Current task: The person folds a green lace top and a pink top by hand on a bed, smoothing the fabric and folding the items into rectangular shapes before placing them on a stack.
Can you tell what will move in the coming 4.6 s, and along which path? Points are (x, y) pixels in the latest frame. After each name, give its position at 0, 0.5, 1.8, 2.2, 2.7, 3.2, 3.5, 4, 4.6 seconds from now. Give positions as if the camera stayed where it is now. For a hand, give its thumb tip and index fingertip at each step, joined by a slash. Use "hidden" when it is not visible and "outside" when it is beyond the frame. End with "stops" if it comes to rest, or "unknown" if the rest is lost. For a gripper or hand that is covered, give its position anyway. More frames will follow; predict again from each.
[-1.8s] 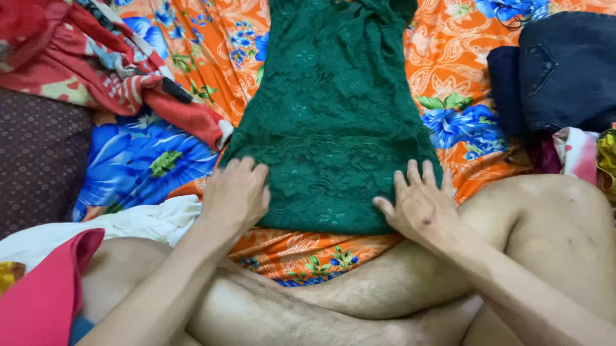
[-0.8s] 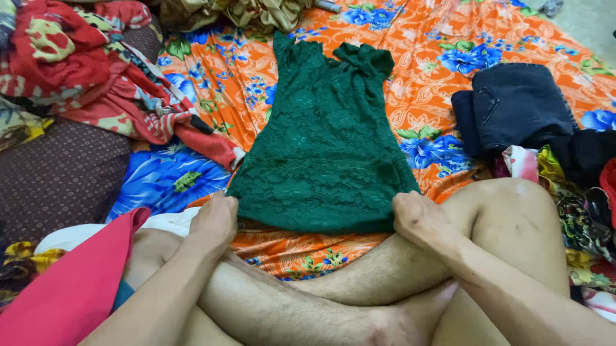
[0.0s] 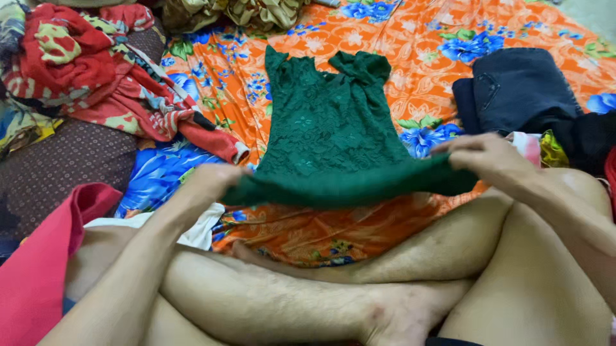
left hand: (244, 181)/(255, 184) (230, 175)/(229, 174) (261, 166)/(248, 171) (333, 160)/(324, 139) (323, 174)/(307, 154) (307, 172)/(293, 153) (277, 175)/(262, 159) (339, 183)/(329, 161) (288, 178)/(269, 165)
right hand: (457, 166)/(432, 159) (443, 160)/(426, 165) (421, 160)/(428, 170) (345, 159)/(351, 136) (353, 172)/(370, 152) (388, 162)/(411, 150) (393, 160)/(420, 152) (342, 174)/(360, 154) (370, 174)/(394, 156)

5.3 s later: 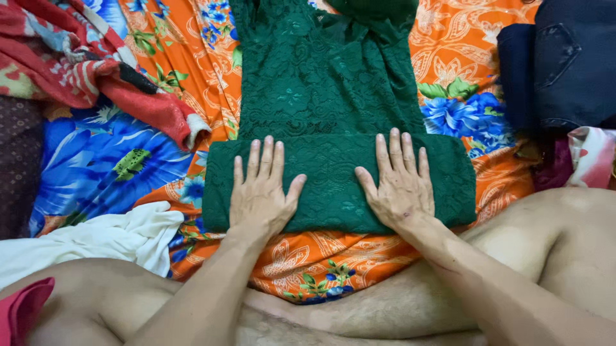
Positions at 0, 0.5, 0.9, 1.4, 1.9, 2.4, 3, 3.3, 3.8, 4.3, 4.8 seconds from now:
green lace top: (332, 120) (332, 120) (332, 120) (325, 119) (328, 121) (334, 120) (334, 120) (335, 119) (337, 115) (338, 131) (338, 147)
left hand: (305, 183)/(280, 149) (347, 176)/(335, 152) (425, 156)/(432, 150) (429, 154)/(419, 142) (286, 156)/(285, 149) (333, 187)/(311, 155) (252, 248)/(253, 218) (235, 232)/(235, 206) (229, 205)/(231, 196) (243, 235)/(244, 231) (228, 223)/(221, 226)
right hand: (358, 175)/(380, 142) (474, 166)/(482, 171) (446, 182)/(448, 176) (436, 193)/(450, 184) (441, 152)/(444, 140) (387, 121)/(405, 102) (407, 242)/(399, 201) (426, 219)/(417, 192) (429, 195)/(420, 185) (432, 205)/(421, 192) (448, 204)/(435, 203)

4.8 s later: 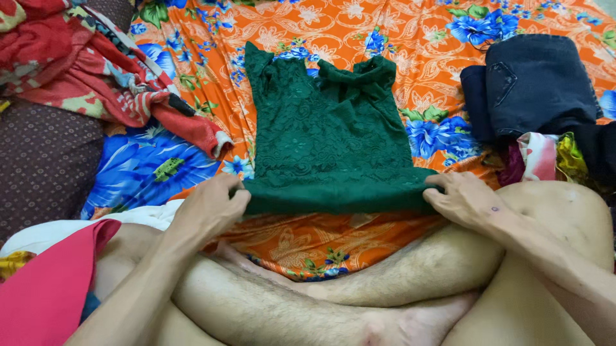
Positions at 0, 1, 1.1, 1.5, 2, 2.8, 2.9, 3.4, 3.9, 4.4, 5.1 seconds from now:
left hand: (246, 198)/(240, 205) (238, 175)/(241, 175) (237, 166)/(238, 168) (240, 138)/(228, 138) (304, 133)/(291, 119) (312, 101)/(314, 97) (316, 100)/(325, 96) (306, 91)/(297, 86) (249, 79)/(248, 86) (293, 111)/(292, 104) (291, 132)/(302, 112)
right hand: (426, 196)/(418, 200) (429, 176)/(422, 166) (426, 159)/(425, 160) (413, 125)/(422, 125) (415, 109)/(414, 117) (456, 75)/(479, 61) (407, 63)/(422, 45) (370, 94)/(379, 79) (288, 115)/(284, 108) (299, 67)/(284, 86) (290, 115)/(306, 102)

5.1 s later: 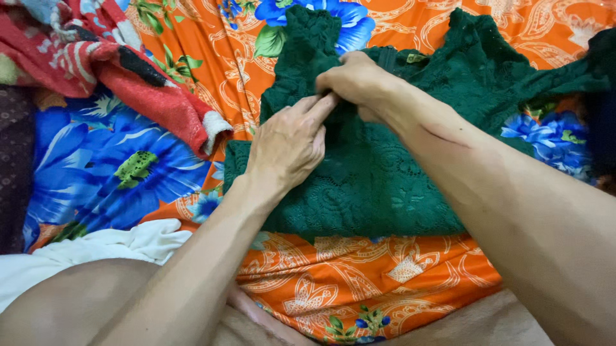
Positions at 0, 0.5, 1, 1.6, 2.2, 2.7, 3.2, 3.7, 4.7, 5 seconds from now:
green lace top: (380, 139) (384, 138) (387, 139) (380, 137) (400, 141) (405, 142) (404, 141) (409, 137) (387, 136) (388, 137)
left hand: (320, 131)/(340, 98) (308, 134)/(318, 113) (342, 152)/(340, 136) (483, 147)/(477, 128) (478, 155)/(475, 125) (494, 53)/(502, 82) (505, 54)/(484, 63) (509, 58)/(520, 46) (407, 107)/(374, 94) (399, 114)/(384, 94)
right hand: (317, 94)/(341, 64) (331, 73)/(338, 83) (370, 88)/(388, 91) (523, 90)/(536, 90) outside (517, 125)/(524, 118) (534, 115)/(553, 112) (463, 123)/(477, 93) (489, 123)/(513, 106) (508, 128)/(519, 120)

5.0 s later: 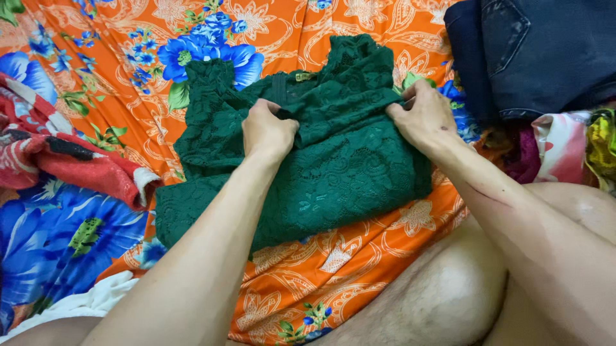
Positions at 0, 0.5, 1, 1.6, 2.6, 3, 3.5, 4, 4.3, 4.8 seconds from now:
green lace top: (295, 149) (288, 159) (285, 156) (292, 205) (296, 154) (298, 154) (302, 144) (298, 145) stops
left hand: (292, 128)/(278, 115) (258, 273)/(263, 244) (218, 247)/(222, 224) (185, 286)/(196, 283) (150, 111)/(171, 134) (181, 147)/(184, 149) (174, 113)/(175, 149) (203, 163)/(203, 173) (167, 152)/(178, 158) (184, 136)/(185, 149)
right hand: (394, 112)/(404, 102) (381, 247)/(342, 196) (391, 194)/(385, 187) (417, 243)/(406, 213) (401, 64)/(390, 96) (391, 118)/(388, 108) (397, 91)/(425, 86) (407, 131)/(426, 139) (414, 117)/(419, 125) (398, 84)/(409, 104)

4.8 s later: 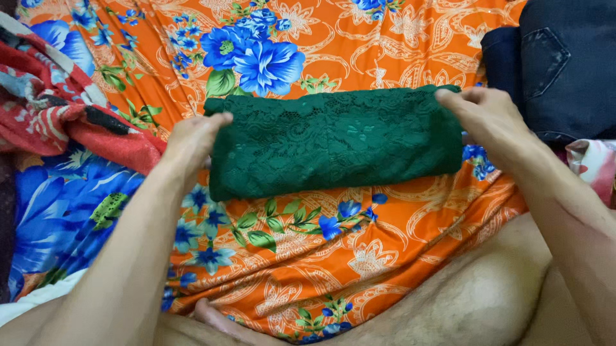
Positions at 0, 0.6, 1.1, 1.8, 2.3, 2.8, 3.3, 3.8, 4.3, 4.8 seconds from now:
green lace top: (332, 141) (332, 132) (330, 139) (333, 138) (333, 139) (339, 140) (337, 144) (336, 166) (332, 201) (334, 201)
left hand: (230, 119)/(225, 132) (207, 98)/(215, 109) (218, 111)/(214, 120) (219, 110)/(215, 116) (235, 174)/(214, 181) (201, 189)/(197, 191) (221, 142)/(218, 156) (220, 153)/(206, 161) (225, 180)/(189, 160) (304, 184)/(279, 156)
right hand: (440, 94)/(447, 115) (452, 90)/(452, 96) (444, 105)/(447, 115) (450, 81)/(454, 100) (440, 168)/(449, 172) (486, 154)/(490, 157) (452, 126)/(462, 140) (434, 131)/(449, 134) (437, 162)/(470, 130) (358, 172)/(376, 142)

